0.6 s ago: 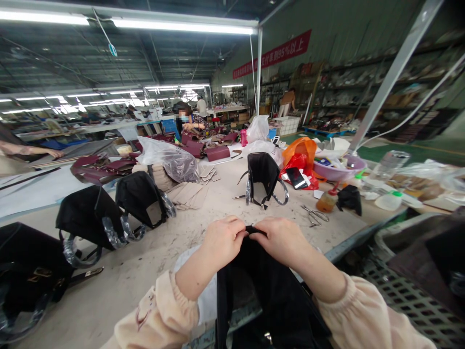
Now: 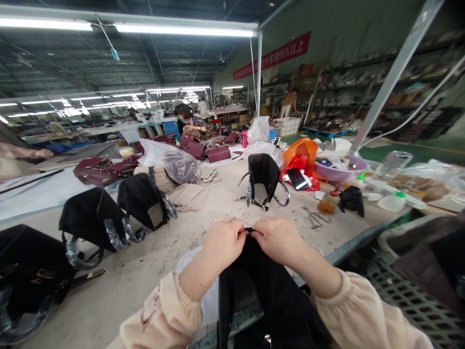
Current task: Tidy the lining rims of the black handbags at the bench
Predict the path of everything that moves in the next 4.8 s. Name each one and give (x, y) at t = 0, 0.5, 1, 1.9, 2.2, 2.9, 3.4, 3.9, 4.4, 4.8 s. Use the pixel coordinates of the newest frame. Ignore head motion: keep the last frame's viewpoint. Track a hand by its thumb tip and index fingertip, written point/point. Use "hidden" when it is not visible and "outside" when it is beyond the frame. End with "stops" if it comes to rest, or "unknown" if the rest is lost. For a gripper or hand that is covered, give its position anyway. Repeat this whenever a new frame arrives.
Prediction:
black handbag: (259, 293) (253, 292) (248, 295) (253, 297) (253, 295) (254, 295) (256, 295) (255, 293) (247, 294) (249, 294)
left hand: (243, 233)/(241, 236) (242, 238)/(240, 228) (224, 244)/(228, 232) (241, 241)/(240, 245) (235, 234)/(236, 239) (235, 233)/(233, 238) (234, 231)/(232, 237) (234, 231)/(233, 236) (233, 237)/(231, 229) (234, 233)/(237, 232)
right hand: (254, 232)/(259, 238) (252, 230)/(253, 236) (252, 231)/(255, 237) (254, 231)/(255, 236) (252, 230)/(253, 236) (251, 230)/(253, 236) (250, 231)/(252, 235) (244, 228)/(249, 233) stops

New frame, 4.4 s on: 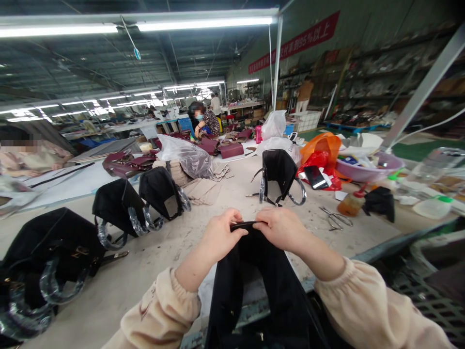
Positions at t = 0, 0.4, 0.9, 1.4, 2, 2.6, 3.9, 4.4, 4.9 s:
left hand: (245, 232)/(243, 223) (246, 227)/(249, 227) (247, 227)/(249, 225) (249, 227)/(250, 230) (246, 224)/(249, 226) (243, 224)/(247, 226) (237, 230)/(240, 218) (236, 227)/(238, 218) (235, 227)/(240, 219)
right hand: (256, 223)/(263, 230) (255, 224)/(263, 230) (257, 222)/(263, 227) (259, 221)/(263, 228) (259, 221)/(264, 227) (252, 221)/(254, 225) (256, 221)/(257, 224) (257, 221)/(260, 225) (253, 228)/(249, 224)

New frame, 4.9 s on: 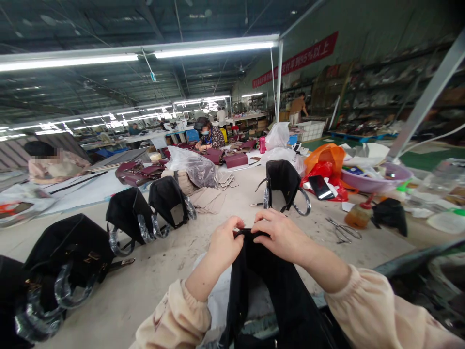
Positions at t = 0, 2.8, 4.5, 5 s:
left hand: (240, 236)/(244, 229) (251, 269)/(254, 261) (255, 259)/(264, 247) unknown
right hand: (257, 238)/(253, 234) (256, 231)/(257, 236) (256, 233)/(256, 237) (262, 238)/(252, 223)

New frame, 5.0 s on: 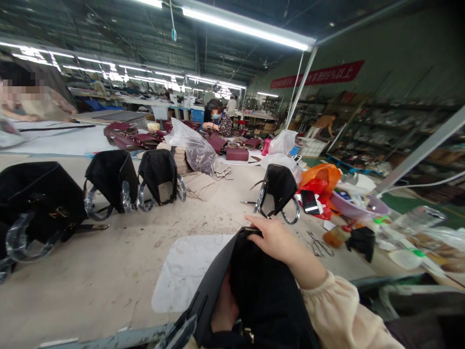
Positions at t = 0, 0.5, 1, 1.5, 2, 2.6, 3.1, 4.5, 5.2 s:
black handbag: (251, 295) (246, 292) (243, 299) (244, 294) (245, 292) (245, 292) (245, 288) (238, 279) (236, 278)
right hand: (251, 235)/(244, 219) (242, 231)/(245, 234) (242, 230)/(243, 231) (240, 233)/(239, 228) (243, 234)/(240, 226) (243, 230)/(239, 228) (243, 225)/(243, 233) (241, 223)/(243, 230) (241, 223)/(241, 228)

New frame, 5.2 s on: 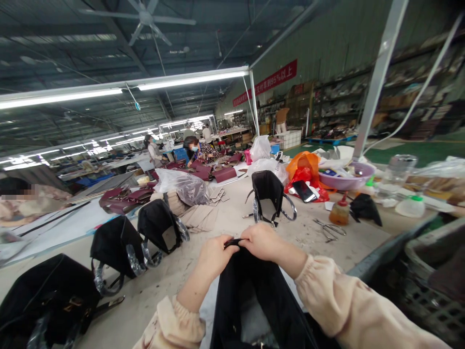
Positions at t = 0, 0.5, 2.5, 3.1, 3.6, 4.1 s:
black handbag: (254, 299) (256, 298) (250, 280) (248, 311) (247, 280) (239, 283)
left hand: (235, 245)/(235, 248) (235, 243)/(233, 250) (242, 242)/(241, 248) (240, 243)/(239, 248) (205, 231)/(208, 230) (216, 341)/outside

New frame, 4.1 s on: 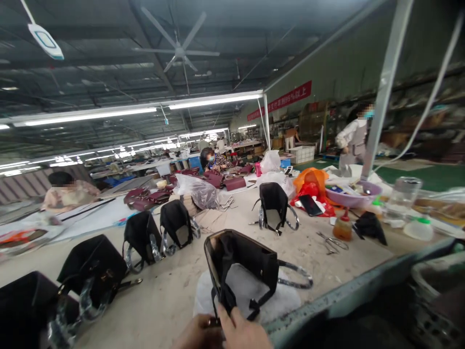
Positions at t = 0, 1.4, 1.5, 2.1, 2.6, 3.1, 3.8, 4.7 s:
black handbag: (242, 274) (244, 292) (243, 287) (245, 289) (244, 290) (246, 292) (246, 288) (246, 287)
left hand: (220, 319)/(216, 331) (209, 292)/(224, 272) (212, 290)/(227, 267) (228, 276)/(223, 258) (221, 270)/(223, 264) (222, 271)/(224, 266) (222, 272)/(225, 268) (226, 268)/(228, 267)

